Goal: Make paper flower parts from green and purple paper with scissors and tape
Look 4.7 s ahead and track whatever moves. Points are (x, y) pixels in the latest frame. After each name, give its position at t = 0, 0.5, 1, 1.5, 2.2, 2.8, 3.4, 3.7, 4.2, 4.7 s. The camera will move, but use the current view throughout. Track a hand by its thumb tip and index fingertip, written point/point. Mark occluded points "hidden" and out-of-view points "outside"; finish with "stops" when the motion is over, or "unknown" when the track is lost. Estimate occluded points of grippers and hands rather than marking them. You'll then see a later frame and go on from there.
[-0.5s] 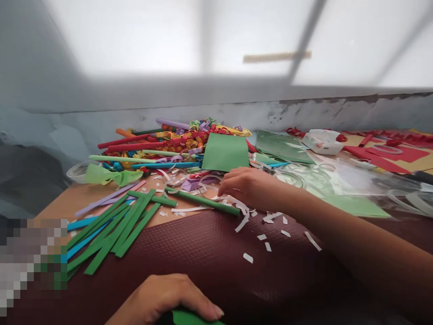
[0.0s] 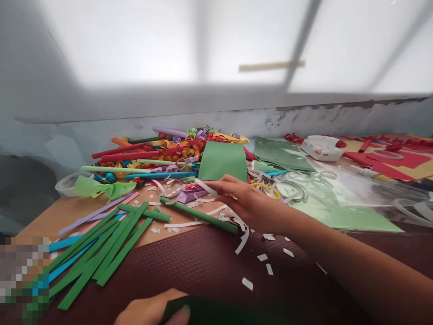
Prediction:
green paper sheet with taped edge: hidden (239, 299) outside outside (219, 307) (217, 310) (213, 316) (216, 318) (200, 311) (193, 314)
thin white tape roll: (211, 189) (236, 209) (195, 303) (198, 285) (197, 284) (196, 285) (194, 287) (196, 290) (199, 268) (200, 263)
right hand: (218, 195)/(200, 184) (226, 212)/(222, 207) (158, 317)/(187, 292) (160, 278)/(180, 270) (163, 270)/(180, 270) (163, 265)/(178, 269) (158, 279)/(176, 271) (162, 275)/(173, 273) (182, 253)/(184, 259) (182, 254)/(182, 246)

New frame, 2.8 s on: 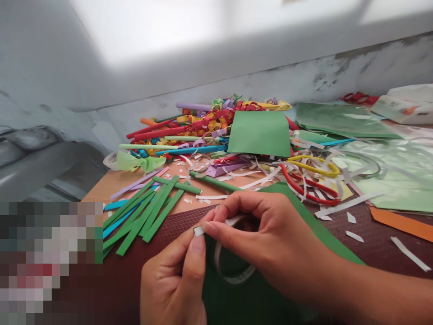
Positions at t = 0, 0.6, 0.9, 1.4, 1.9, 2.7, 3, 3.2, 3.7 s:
green paper sheet with taped edge: (264, 280) (259, 284) (263, 287) (243, 277) (235, 278) (221, 300) (212, 289) (213, 277) (213, 277)
thin white tape roll: (236, 250) (234, 252) (236, 256) (237, 234) (239, 229) (201, 239) (193, 241) (184, 244) (196, 219)
left hand: (205, 226)/(209, 216) (204, 231)/(212, 218) (202, 231)/(208, 220) (179, 228)/(192, 221) (173, 228)/(186, 230) unknown
right hand: (198, 226)/(213, 232) (194, 239)/(211, 234) (197, 235)/(208, 236) (217, 218)/(220, 223) (216, 218)/(217, 210) (184, 233)/(196, 227) (178, 239)/(188, 234) (186, 239)/(176, 230) (206, 198)/(177, 201)

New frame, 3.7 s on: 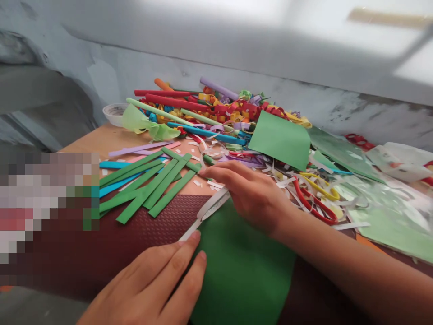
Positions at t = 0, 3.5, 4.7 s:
green paper sheet with taped edge: (240, 262) hidden (427, 258)
thin white tape roll: (215, 202) hidden (274, 154)
red and yellow handled scissors: (310, 190) (378, 158) (301, 213)
right hand: (229, 184)/(199, 177) (364, 184)/(380, 175) (312, 229)/(334, 220)

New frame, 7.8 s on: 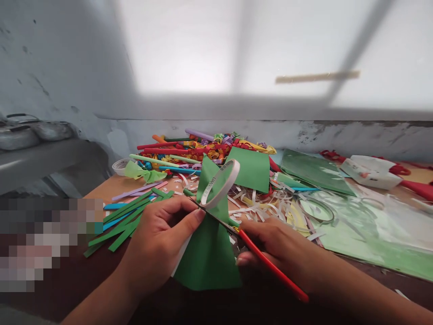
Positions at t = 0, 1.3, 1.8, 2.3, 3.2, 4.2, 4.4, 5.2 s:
green paper sheet with taped edge: (208, 237) (208, 241) (202, 238) (202, 232) (205, 232) (210, 233) (208, 231) (210, 224)
thin white tape roll: (221, 185) (229, 195) (231, 193) (233, 192) (228, 183) (233, 192) (226, 186) (236, 191)
left hand: (213, 210)/(209, 219) (208, 211)/(207, 225) (205, 216)/(211, 232) (210, 213)/(212, 228) (211, 217)/(214, 243) (214, 220)/(210, 245) (209, 218)/(208, 244) (216, 212)/(212, 237)
right hand: (227, 256)/(246, 256) (234, 305)/(248, 260) (228, 274)/(256, 263) outside/(250, 265) (230, 276)/(254, 262) (233, 282)/(248, 264) (227, 278)/(250, 265) outside/(217, 218)

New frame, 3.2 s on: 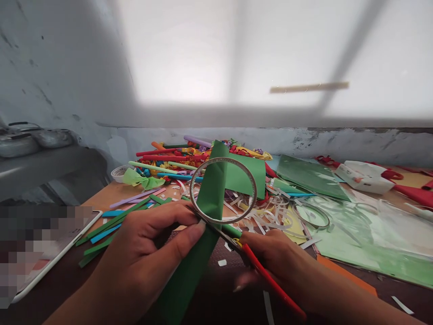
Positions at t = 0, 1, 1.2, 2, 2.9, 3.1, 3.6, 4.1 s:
green paper sheet with taped edge: (200, 239) (204, 240) (202, 238) (206, 230) (203, 232) (207, 221) (212, 227) (217, 267)
thin white tape roll: (223, 190) (228, 199) (222, 194) (231, 199) (219, 195) (242, 180) (274, 162) (238, 194)
red and yellow handled scissors: (246, 250) (246, 248) (246, 247) (251, 240) (245, 228) (275, 205) (295, 187) (290, 220)
left hand: (206, 225)/(208, 250) (208, 227)/(205, 252) (204, 225)/(202, 252) (210, 220)/(207, 245) (202, 209)/(195, 231) (205, 211)/(198, 233) (195, 221)/(192, 221) (184, 237)/(194, 238)
right hand: (225, 284)/(250, 270) (227, 290)/(244, 272) (222, 286)/(247, 273) outside/(214, 225) (224, 282)/(230, 238) (276, 242)/(253, 234) (267, 192)/(282, 199) (286, 208)/(296, 212)

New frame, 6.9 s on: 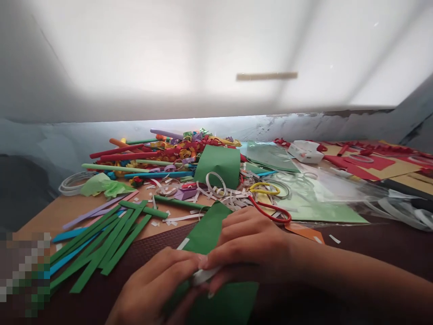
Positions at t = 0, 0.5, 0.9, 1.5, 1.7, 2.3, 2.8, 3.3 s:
white tape roll: (208, 273) (207, 227) (206, 233) (197, 245) (199, 238) (198, 242) (203, 247) (205, 243)
left hand: (197, 288)/(203, 266) (193, 244)/(189, 233) (192, 249)/(196, 242) (192, 249)/(194, 238) (192, 248)/(193, 241) (191, 248)/(196, 243) (195, 250)/(205, 245) (193, 248)/(201, 247)
right hand: (212, 295)/(208, 272) (219, 220)/(216, 209) (211, 233)/(207, 217) (217, 235)/(207, 234) (213, 234)/(208, 223) (212, 240)/(202, 236) (215, 254)/(208, 260) (212, 257)/(205, 243)

